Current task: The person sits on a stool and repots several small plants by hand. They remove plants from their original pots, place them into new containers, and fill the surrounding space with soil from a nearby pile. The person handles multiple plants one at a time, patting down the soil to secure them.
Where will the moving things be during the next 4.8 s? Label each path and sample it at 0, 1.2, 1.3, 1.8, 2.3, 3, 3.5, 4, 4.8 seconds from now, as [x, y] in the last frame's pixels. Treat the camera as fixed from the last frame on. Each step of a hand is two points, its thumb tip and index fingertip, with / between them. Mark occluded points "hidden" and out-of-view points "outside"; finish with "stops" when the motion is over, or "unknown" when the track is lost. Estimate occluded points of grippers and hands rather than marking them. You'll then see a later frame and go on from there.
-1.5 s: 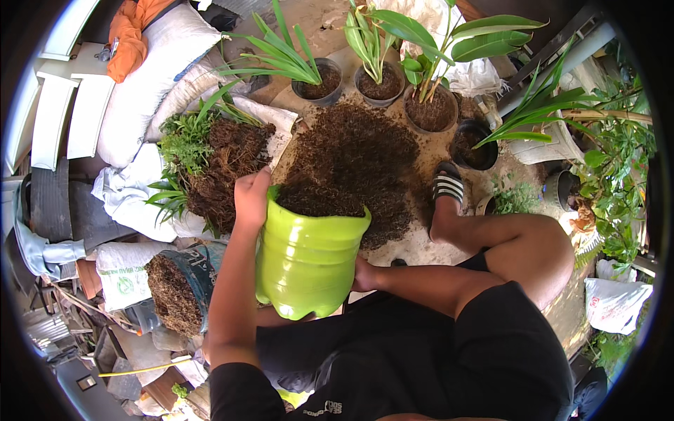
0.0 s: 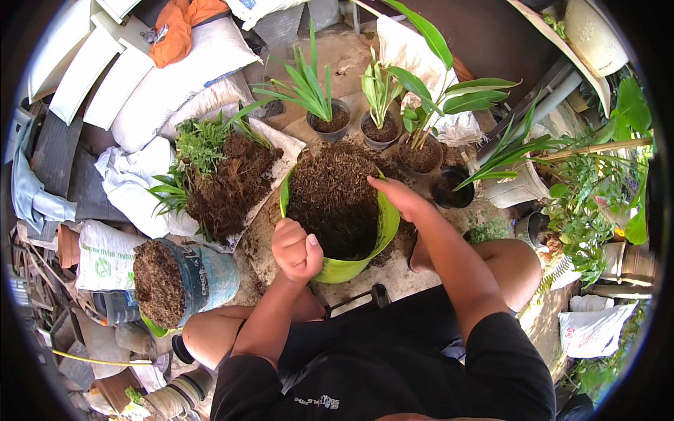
lime green plastic pot with soil: [337, 217] [314, 209] [289, 212] [99, 415] [203, 416] [258, 366] [223, 382] stops
left hand: [308, 232]/[299, 253] [260, 251]/[264, 256] [228, 265]/[241, 265] outside outside [282, 369]/[286, 378] [155, 352]/[157, 316] [286, 230]/[293, 230] [326, 245]/[306, 225]
right hand: [375, 176]/[370, 184] [366, 155]/[368, 167] [346, 144]/[350, 158] [57, 282]/[72, 279] [176, 374]/[183, 369] [240, 342]/[239, 338] [174, 355]/[152, 335] [365, 249]/[366, 234] [344, 239]/[346, 219]

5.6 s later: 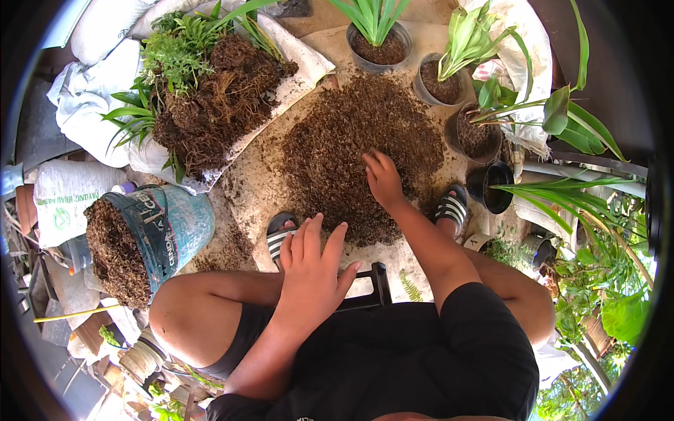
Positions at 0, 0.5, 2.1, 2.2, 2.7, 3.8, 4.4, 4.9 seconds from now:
stack of black plastic pots: hidden hidden hidden [461, 364] [461, 364] [461, 364] [451, 347] [453, 352]
left hand: [354, 265]/[342, 225] [356, 268]/[345, 228] [295, 169]/[315, 155] [314, 165]/[326, 156] [263, 146]/[299, 141] [491, 384]/[497, 373] [454, 334]/[457, 322] [448, 333]/[448, 322]
right hand: [366, 174]/[362, 158] [351, 192]/[336, 175] [354, 207]/[365, 198] [353, 195]/[361, 179] [279, 183]/[288, 155] [450, 378]/[443, 376] [440, 357]/[434, 351] [443, 366]/[437, 357]

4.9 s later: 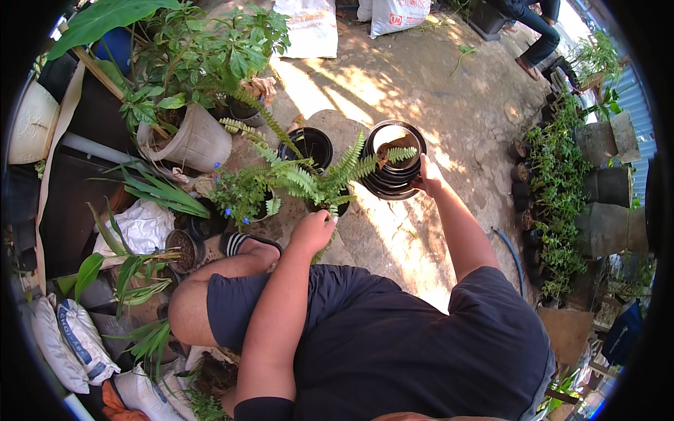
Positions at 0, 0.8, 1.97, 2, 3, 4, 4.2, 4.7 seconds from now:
stack of black plastic pots: [393, 159] [398, 160] [396, 156] [396, 156] [80, 343] [258, 392] [268, 388] [267, 399]
left hand: [335, 219]/[327, 218] [346, 214]/[338, 211] [341, 213]/[334, 213] [341, 213]/[333, 213] [109, 382]/[93, 341] [254, 401]/[263, 403] [267, 394]/[267, 402] [263, 408]/[265, 406]
right hand: [424, 154]/[415, 165] [426, 155]/[419, 165] [424, 163]/[421, 164] [426, 163]/[422, 163] [92, 262]/[103, 256] [255, 365]/[259, 363] [263, 357]/[265, 355] [255, 348]/[252, 342]

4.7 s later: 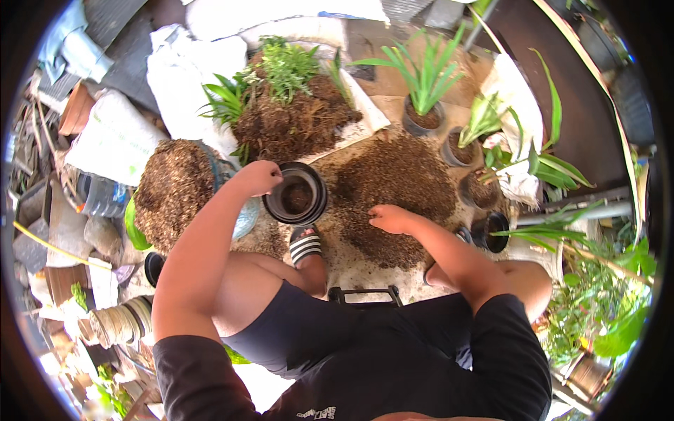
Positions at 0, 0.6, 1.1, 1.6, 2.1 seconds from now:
left hand: [281, 179]/[276, 174] [368, 150]/[393, 160] [403, 209]/[400, 200] [279, 108]/[272, 107] [249, 108]/[238, 107]
right hand: [371, 222]/[370, 212] [390, 201]/[398, 173] [407, 209]/[399, 201] [455, 248]/[452, 234] [428, 236]/[426, 212]

